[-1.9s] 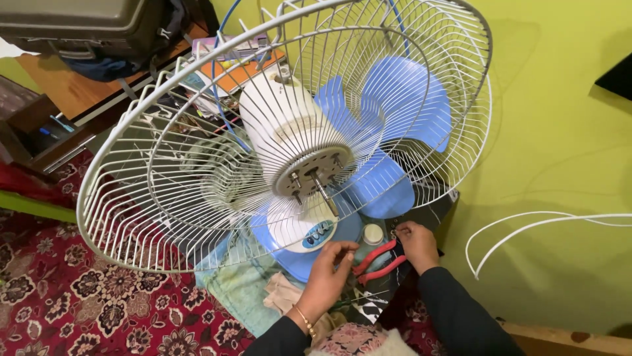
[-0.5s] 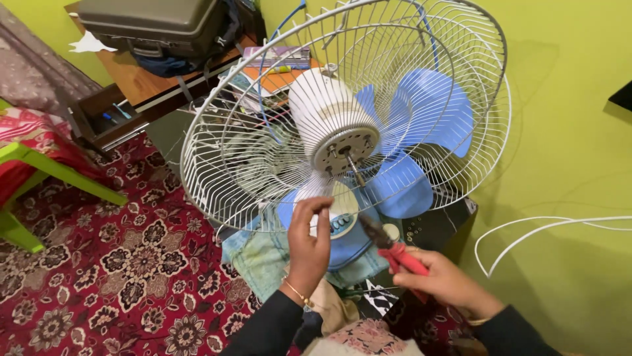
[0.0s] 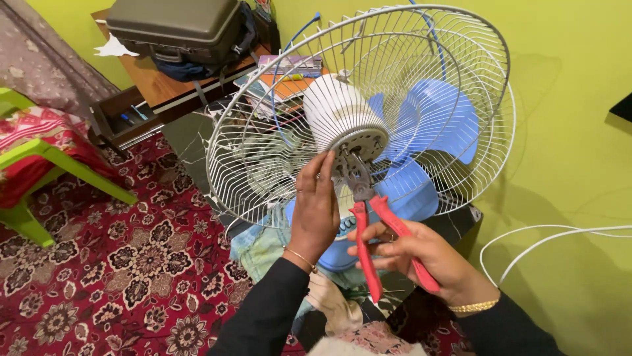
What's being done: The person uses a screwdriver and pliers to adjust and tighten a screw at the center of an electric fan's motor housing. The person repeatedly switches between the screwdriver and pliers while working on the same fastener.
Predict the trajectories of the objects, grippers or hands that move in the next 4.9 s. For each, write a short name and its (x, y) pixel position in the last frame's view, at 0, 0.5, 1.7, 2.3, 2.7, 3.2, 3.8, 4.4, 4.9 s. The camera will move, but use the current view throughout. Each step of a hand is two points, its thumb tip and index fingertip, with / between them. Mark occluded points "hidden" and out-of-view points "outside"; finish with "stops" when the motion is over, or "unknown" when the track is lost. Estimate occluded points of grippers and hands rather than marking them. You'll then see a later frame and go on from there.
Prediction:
left hand: (330, 188)/(331, 153) (327, 189)/(326, 153) (332, 199)/(342, 173) stops
right hand: (386, 243)/(362, 233) (388, 235)/(363, 228) (392, 234)/(378, 230) (394, 238)/(362, 227) (389, 237)/(361, 229) (392, 233)/(380, 225) (391, 235)/(362, 223) (393, 233)/(370, 222) (396, 231)/(380, 225)

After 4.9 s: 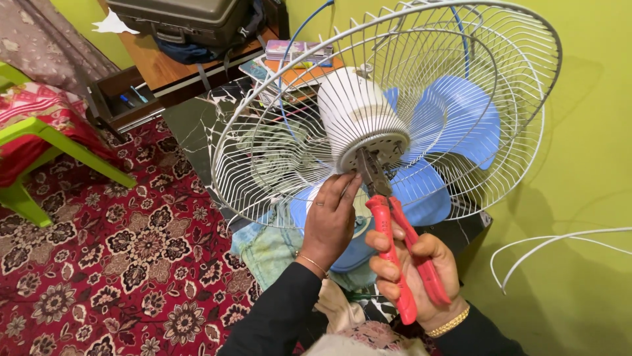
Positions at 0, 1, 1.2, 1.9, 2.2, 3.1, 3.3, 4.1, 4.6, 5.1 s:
right hand: (418, 244)/(400, 236) (419, 247)/(395, 233) (420, 248)/(405, 234) (411, 252)/(388, 237) (405, 251)/(383, 240) (420, 246)/(404, 235) (411, 253)/(374, 227) (414, 254)/(371, 235) (415, 256)/(369, 236) (414, 253)/(368, 223)

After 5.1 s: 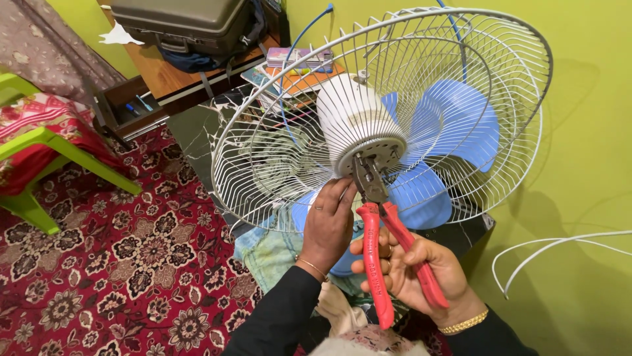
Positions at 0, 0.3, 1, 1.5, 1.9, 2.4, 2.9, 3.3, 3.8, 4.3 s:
right hand: (412, 255)/(366, 226) (412, 255)/(373, 231) (414, 251)/(376, 230) (412, 253)/(375, 235) (413, 252)/(393, 238) (404, 251)/(378, 241) (419, 256)/(370, 234) (419, 255)/(372, 234) (404, 254)/(388, 243) (425, 249)/(389, 234)

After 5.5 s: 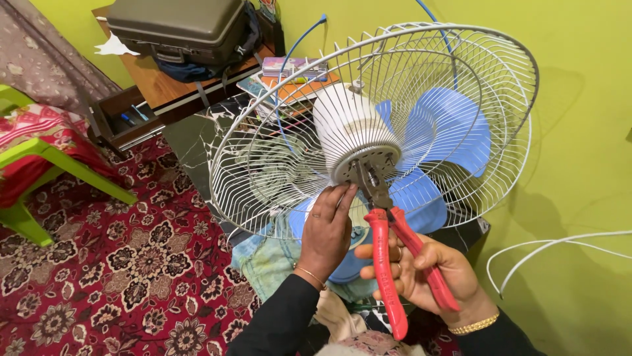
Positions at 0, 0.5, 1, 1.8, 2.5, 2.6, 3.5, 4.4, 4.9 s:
right hand: (421, 261)/(374, 224) (408, 252)/(367, 237) (409, 251)/(379, 225) (408, 256)/(369, 237) (405, 256)/(370, 233) (405, 256)/(373, 235) (409, 262)/(368, 236) (411, 253)/(379, 231) (403, 256)/(372, 231)

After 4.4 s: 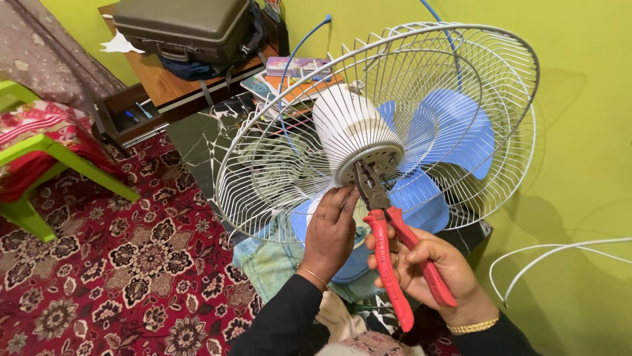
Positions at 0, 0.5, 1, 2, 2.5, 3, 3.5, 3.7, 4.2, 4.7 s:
red-handled pliers: (385, 222) (382, 221) (390, 243) (379, 282) (389, 279) stops
right hand: (414, 254)/(382, 232) (406, 257)/(375, 233) (421, 283)/(386, 241) (385, 296)/(379, 283) (364, 192)/(379, 184) (351, 168)/(364, 169) (351, 168)/(368, 172) (354, 166)/(366, 168) (349, 172)/(366, 167) (354, 169)/(366, 162)

